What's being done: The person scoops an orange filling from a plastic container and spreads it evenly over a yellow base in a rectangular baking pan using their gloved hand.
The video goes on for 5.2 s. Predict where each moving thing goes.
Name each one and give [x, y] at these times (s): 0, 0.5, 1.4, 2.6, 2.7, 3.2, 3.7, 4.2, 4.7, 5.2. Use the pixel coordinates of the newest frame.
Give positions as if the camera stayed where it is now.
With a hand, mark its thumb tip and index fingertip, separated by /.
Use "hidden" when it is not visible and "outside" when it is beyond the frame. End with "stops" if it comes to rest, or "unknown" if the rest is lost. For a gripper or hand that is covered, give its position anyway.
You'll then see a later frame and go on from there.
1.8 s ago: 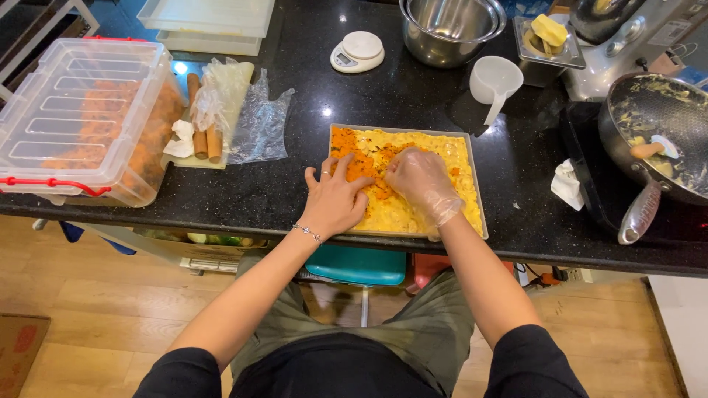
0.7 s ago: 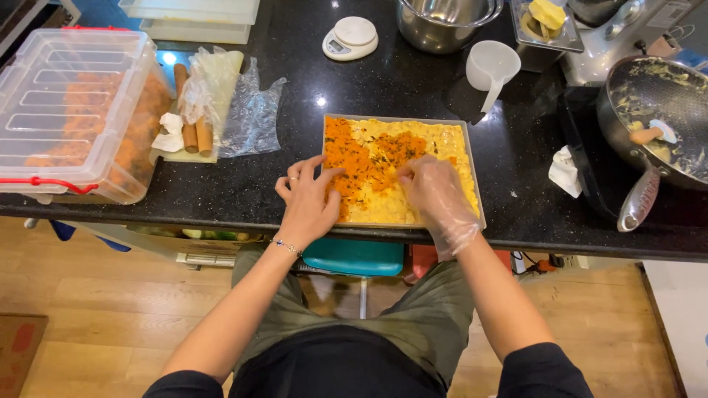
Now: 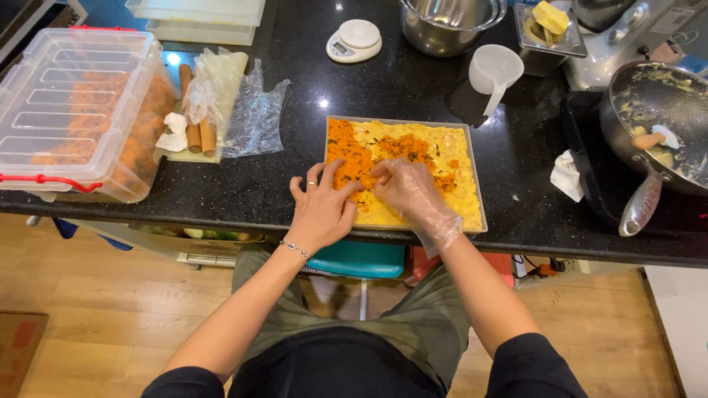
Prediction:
left hand: [346, 202]/[360, 190] [353, 202]/[366, 190] [360, 196]/[373, 182] [364, 200]/[375, 189] [364, 201]/[376, 190] [366, 197]/[380, 181] [325, 199]/[341, 176] [341, 219]/[356, 206] [335, 217]/[344, 204] [340, 217]/[348, 206]
right hand: [376, 187]/[375, 176] [383, 184]/[383, 174] [381, 183]/[380, 179] [391, 182]/[393, 185] [394, 178]/[397, 180] [409, 182]/[409, 171] [386, 192]/[384, 187] [373, 202]/[367, 185] [363, 202]/[365, 201] [375, 204]/[381, 208]

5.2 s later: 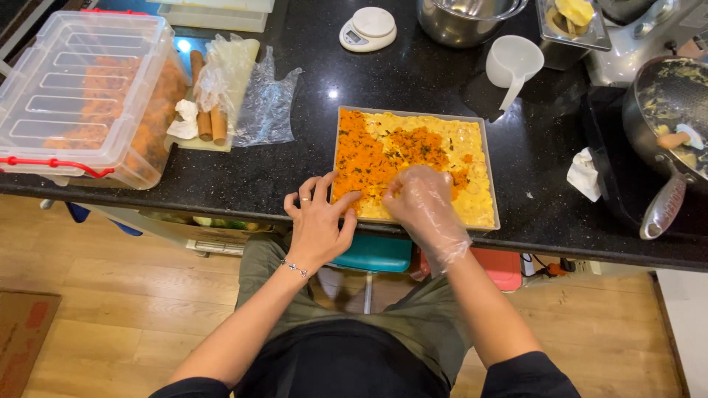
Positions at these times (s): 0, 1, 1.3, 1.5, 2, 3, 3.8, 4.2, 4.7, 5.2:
left hand: [349, 211]/[357, 200] [352, 213]/[359, 199] [357, 208]/[364, 195] [357, 209]/[364, 198] [361, 204]/[366, 192] [356, 201]/[371, 183] [363, 206]/[373, 195] stops
right hand: [385, 198]/[391, 203] [376, 179]/[377, 179] [372, 191]/[379, 194] [383, 190]/[384, 193] [378, 191]/[381, 190] [399, 200]/[401, 191] [387, 184]/[391, 190] [394, 190]/[399, 192] [391, 187]/[395, 189] [383, 179]/[387, 180]

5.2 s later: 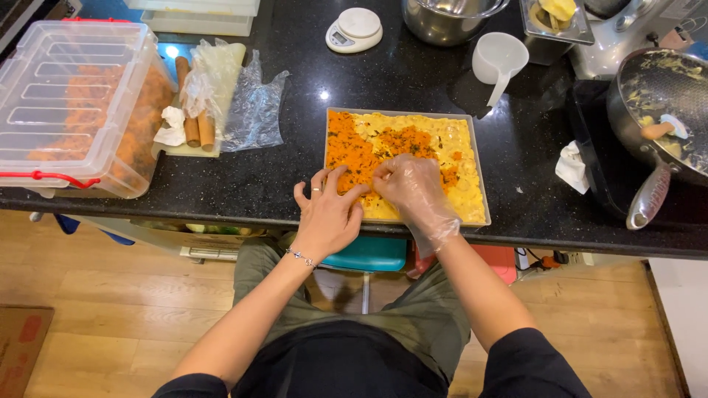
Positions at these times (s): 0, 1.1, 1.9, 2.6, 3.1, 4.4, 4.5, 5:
left hand: [355, 205]/[367, 192] [360, 209]/[374, 199] [362, 196]/[375, 181] [360, 194]/[373, 179] [363, 195]/[371, 179] [335, 228]/[347, 219] stops
right hand: [374, 178]/[378, 179] [399, 187]/[404, 184] [390, 189]/[395, 191] [392, 185]/[395, 187] [383, 187]/[390, 188] [367, 214]/[366, 214] [371, 212]/[371, 213] [362, 208]/[369, 211]

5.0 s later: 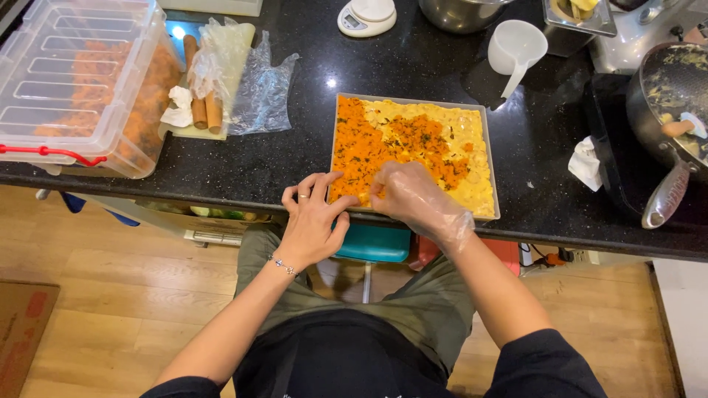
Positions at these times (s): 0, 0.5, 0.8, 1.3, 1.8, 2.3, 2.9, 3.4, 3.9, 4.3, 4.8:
left hand: [343, 214]/[354, 207] [348, 215]/[356, 208] [347, 215]/[353, 208] [346, 210]/[355, 201] [353, 215]/[362, 207] [356, 211]/[362, 206] [357, 204]/[358, 197] [360, 203]/[367, 194] [359, 198]/[367, 189] [359, 201]/[364, 195] [360, 203]/[374, 188]
right hand: [369, 196]/[376, 199] [367, 194]/[369, 193] [361, 201]/[366, 203] [367, 196]/[365, 195] [374, 193]/[368, 183] [385, 199]/[378, 192] [379, 195]/[374, 181] [376, 199]/[375, 182] [382, 190]/[382, 186] [389, 187]/[392, 195] [403, 194]/[403, 187]

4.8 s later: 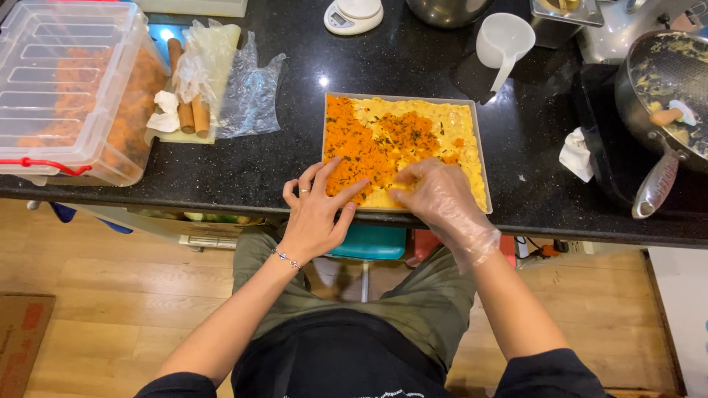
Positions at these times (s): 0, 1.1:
left hand: [351, 202]/[364, 186] [350, 211]/[360, 209]
right hand: [394, 191]/[393, 184] [376, 190]/[370, 184]

